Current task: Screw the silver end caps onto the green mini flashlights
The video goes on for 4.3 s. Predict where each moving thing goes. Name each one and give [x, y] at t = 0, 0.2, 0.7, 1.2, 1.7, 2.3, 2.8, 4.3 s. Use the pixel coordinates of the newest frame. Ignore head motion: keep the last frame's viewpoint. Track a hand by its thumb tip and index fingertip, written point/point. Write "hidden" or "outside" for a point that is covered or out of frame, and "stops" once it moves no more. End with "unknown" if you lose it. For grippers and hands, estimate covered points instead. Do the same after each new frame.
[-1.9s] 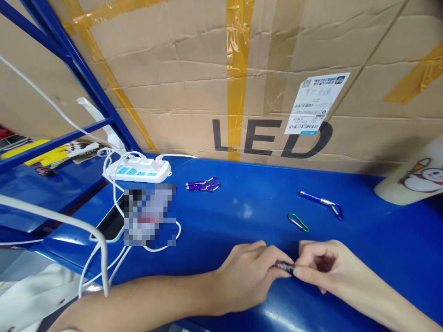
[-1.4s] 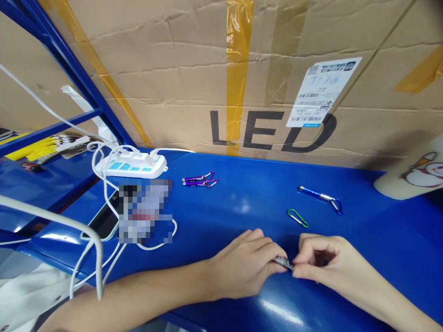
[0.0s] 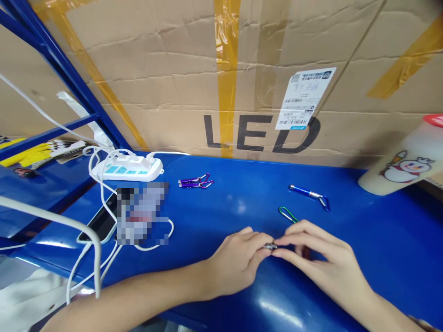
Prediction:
green mini flashlight: [267, 246] [266, 242] [255, 242] [260, 249] [258, 251] [266, 254] [268, 256] [262, 247]
silver end cap: [275, 247] [274, 243] [271, 244] [276, 255] [273, 255] [275, 257] [280, 260] [279, 249]
left hand: [267, 247]/[274, 253] [266, 243]/[271, 252] [267, 241]/[267, 255] [269, 251]/[273, 264] [268, 259]/[269, 259] [270, 256]/[272, 257] [274, 258]/[277, 257] [273, 248]/[279, 252]
right hand: [278, 248]/[275, 245] [286, 246]/[275, 242] [289, 247]/[274, 247] [290, 251]/[281, 256] [271, 256]/[280, 262] [272, 257]/[282, 262] [275, 258]/[285, 260] [282, 252]/[283, 242]

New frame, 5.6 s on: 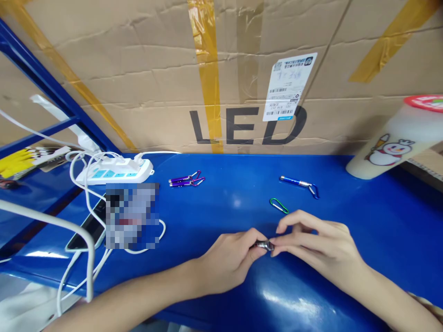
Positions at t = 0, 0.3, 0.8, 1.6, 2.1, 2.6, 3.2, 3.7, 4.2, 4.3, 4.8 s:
green mini flashlight: [260, 244] [260, 248] [257, 247] [260, 245] [263, 249] [249, 235] [253, 234] [258, 238] [257, 246] [257, 247] [261, 251]
silver end cap: [271, 247] [271, 251] [267, 249] [274, 248] [274, 250] [263, 236] [264, 236] [269, 241] [272, 247] [271, 249] [269, 253]
left hand: [263, 246]/[266, 252] [265, 252]/[267, 254] [260, 246]/[262, 253] [267, 251]/[273, 245] [262, 248]/[267, 252] [254, 236]/[263, 236] [260, 234]/[265, 242] [257, 237]/[266, 246] [259, 248]/[270, 253] stops
right hand: [279, 243]/[273, 248] [271, 250]/[273, 252] [263, 251]/[271, 254] [272, 256]/[277, 249] [267, 254]/[277, 248] [264, 237]/[267, 221] [276, 239]/[266, 234] [278, 237]/[269, 238] [279, 244]/[273, 248] [274, 244]/[272, 249] [265, 253]/[269, 250]

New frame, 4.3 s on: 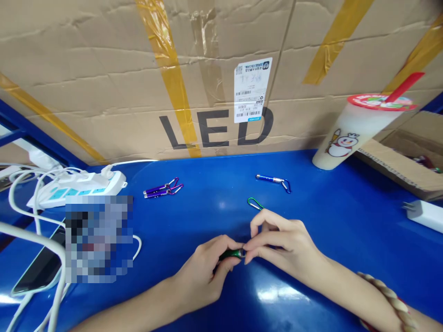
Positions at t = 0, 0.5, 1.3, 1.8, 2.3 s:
green mini flashlight: [232, 254] [236, 257] [227, 249] [223, 244] [222, 243]
silver end cap: [244, 254] [244, 258] [248, 262] [237, 243] [238, 237]
left hand: [234, 257]/[244, 258] [236, 257]/[244, 257] [239, 261]/[253, 261] [230, 240]/[240, 241] [231, 239]/[238, 236]
right hand: [246, 249]/[245, 253] [239, 259]/[244, 254] [237, 261]/[247, 256] [233, 245]/[235, 241] [235, 242]/[233, 237]

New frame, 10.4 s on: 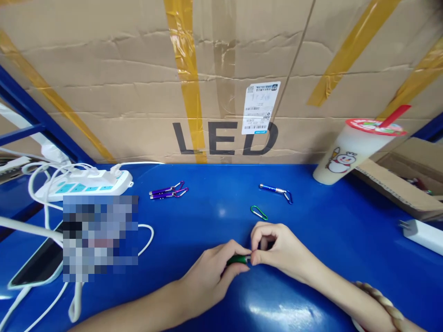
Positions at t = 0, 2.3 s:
right hand: [241, 262]/[254, 254] [251, 266]/[250, 247]

